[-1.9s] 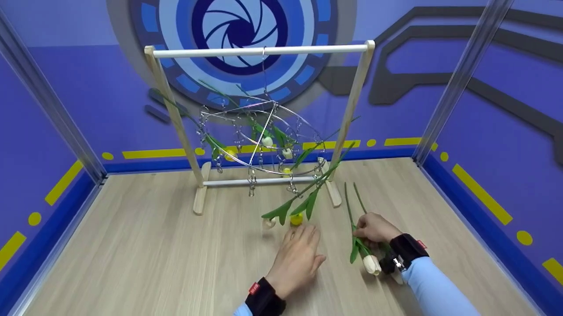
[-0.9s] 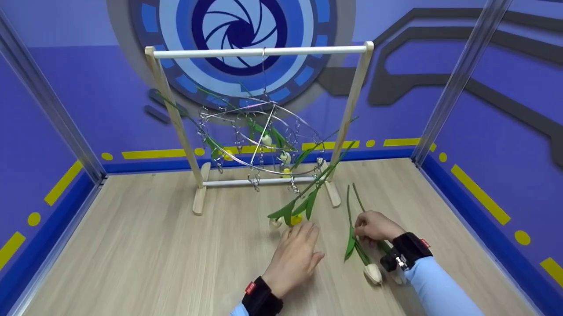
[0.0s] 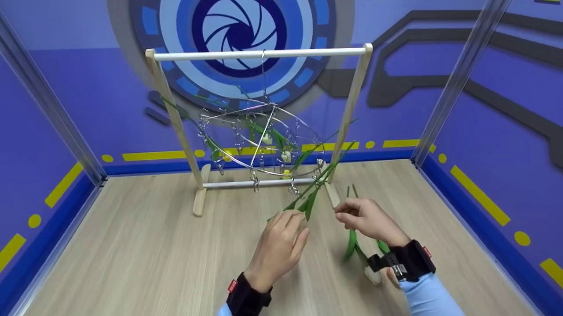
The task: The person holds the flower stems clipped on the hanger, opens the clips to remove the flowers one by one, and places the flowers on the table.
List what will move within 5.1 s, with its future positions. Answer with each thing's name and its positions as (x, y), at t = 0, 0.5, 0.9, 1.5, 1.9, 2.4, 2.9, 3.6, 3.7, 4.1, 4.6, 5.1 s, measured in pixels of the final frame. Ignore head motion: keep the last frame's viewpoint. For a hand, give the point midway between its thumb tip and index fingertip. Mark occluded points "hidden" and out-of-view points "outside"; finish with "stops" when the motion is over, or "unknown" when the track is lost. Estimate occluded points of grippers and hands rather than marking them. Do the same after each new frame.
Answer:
left hand: (311, 226) (296, 210) (289, 196) (290, 192) (293, 194) (293, 196) (287, 193) (286, 197) stops
right hand: (338, 218) (324, 212) (310, 207) (297, 207) (295, 209) (295, 214) (293, 217) (294, 220) (293, 220) (291, 224) stops

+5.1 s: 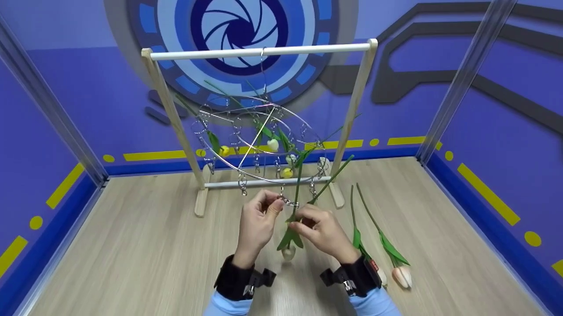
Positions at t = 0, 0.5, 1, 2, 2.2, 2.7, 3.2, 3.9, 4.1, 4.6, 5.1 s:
white tulip: (295, 211) (296, 210) (298, 211) (302, 211) (304, 210) (311, 209) (320, 207) (334, 207) (339, 205) (351, 206) (360, 204)
left hand: (287, 203) (285, 204) (284, 204) (283, 199) (282, 196) (280, 192) (285, 196) (289, 202) (289, 205) (288, 210) (287, 212)
right hand: (295, 227) (295, 226) (297, 226) (301, 226) (302, 225) (309, 223) (317, 220) (333, 219) (337, 219) (350, 216) (358, 215)

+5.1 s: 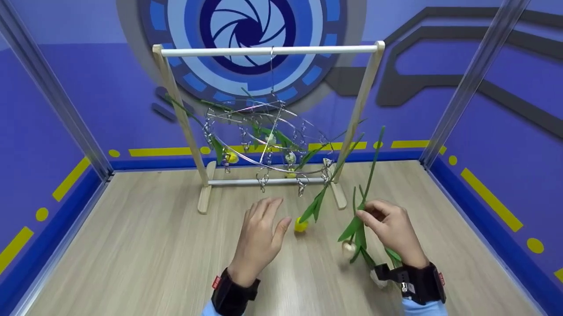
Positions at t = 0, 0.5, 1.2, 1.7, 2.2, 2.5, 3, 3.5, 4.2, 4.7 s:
white tulip: (362, 205) (362, 206) (357, 214) (350, 222) (344, 228) (341, 233) (340, 238) (340, 238) (341, 239) (344, 241)
right hand: (361, 216) (361, 215) (356, 220) (351, 228) (346, 235) (344, 240) (345, 242) (346, 242) (348, 241) (355, 237)

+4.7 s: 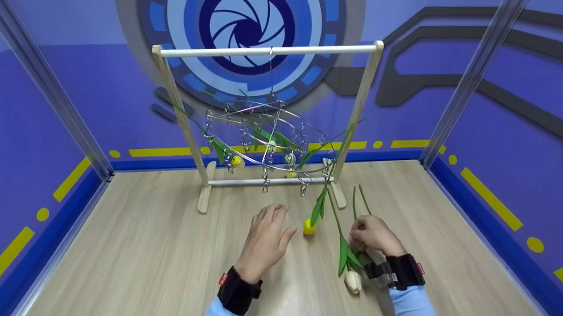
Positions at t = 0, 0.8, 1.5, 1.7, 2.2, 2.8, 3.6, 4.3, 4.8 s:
yellow tulip: (324, 191) (324, 191) (324, 191) (324, 191) (328, 191) (327, 196) (322, 205) (316, 209) (313, 209)
left hand: (295, 219) (307, 206) (321, 190) (323, 186) (331, 176) (332, 175) (317, 189) (306, 198) (304, 200)
right hand: (355, 237) (346, 223) (334, 204) (331, 201) (326, 200) (325, 207) (324, 216) (317, 221) (316, 221)

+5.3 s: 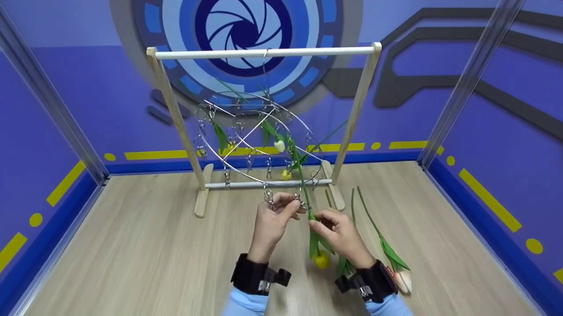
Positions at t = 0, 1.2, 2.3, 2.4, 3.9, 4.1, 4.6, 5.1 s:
yellow tulip: (311, 214) (312, 215) (313, 215) (313, 215) (315, 216) (315, 215) (319, 215) (327, 213)
right hand: (313, 224) (314, 223) (314, 223) (315, 223) (316, 224) (315, 224) (320, 223) (327, 221)

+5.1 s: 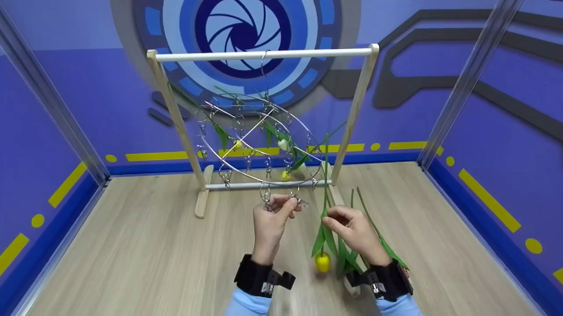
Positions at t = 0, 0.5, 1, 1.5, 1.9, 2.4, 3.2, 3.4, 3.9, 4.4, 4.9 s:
yellow tulip: (325, 213) (331, 210) (335, 209) (341, 207) (348, 205) (352, 208) (339, 218) (336, 220) (331, 225) (327, 232) (324, 237)
round metal clip hanger: (259, 140) (258, 141) (265, 141) (273, 140) stops
left hand: (298, 203) (293, 196) (293, 197) (288, 203) (282, 214) (278, 215) (286, 221) (287, 223) (291, 226) (294, 229) (295, 230)
right hand: (326, 221) (331, 219) (336, 217) (343, 215) (349, 213) (352, 215) (341, 224) (338, 226) (335, 233) (329, 237) (328, 242)

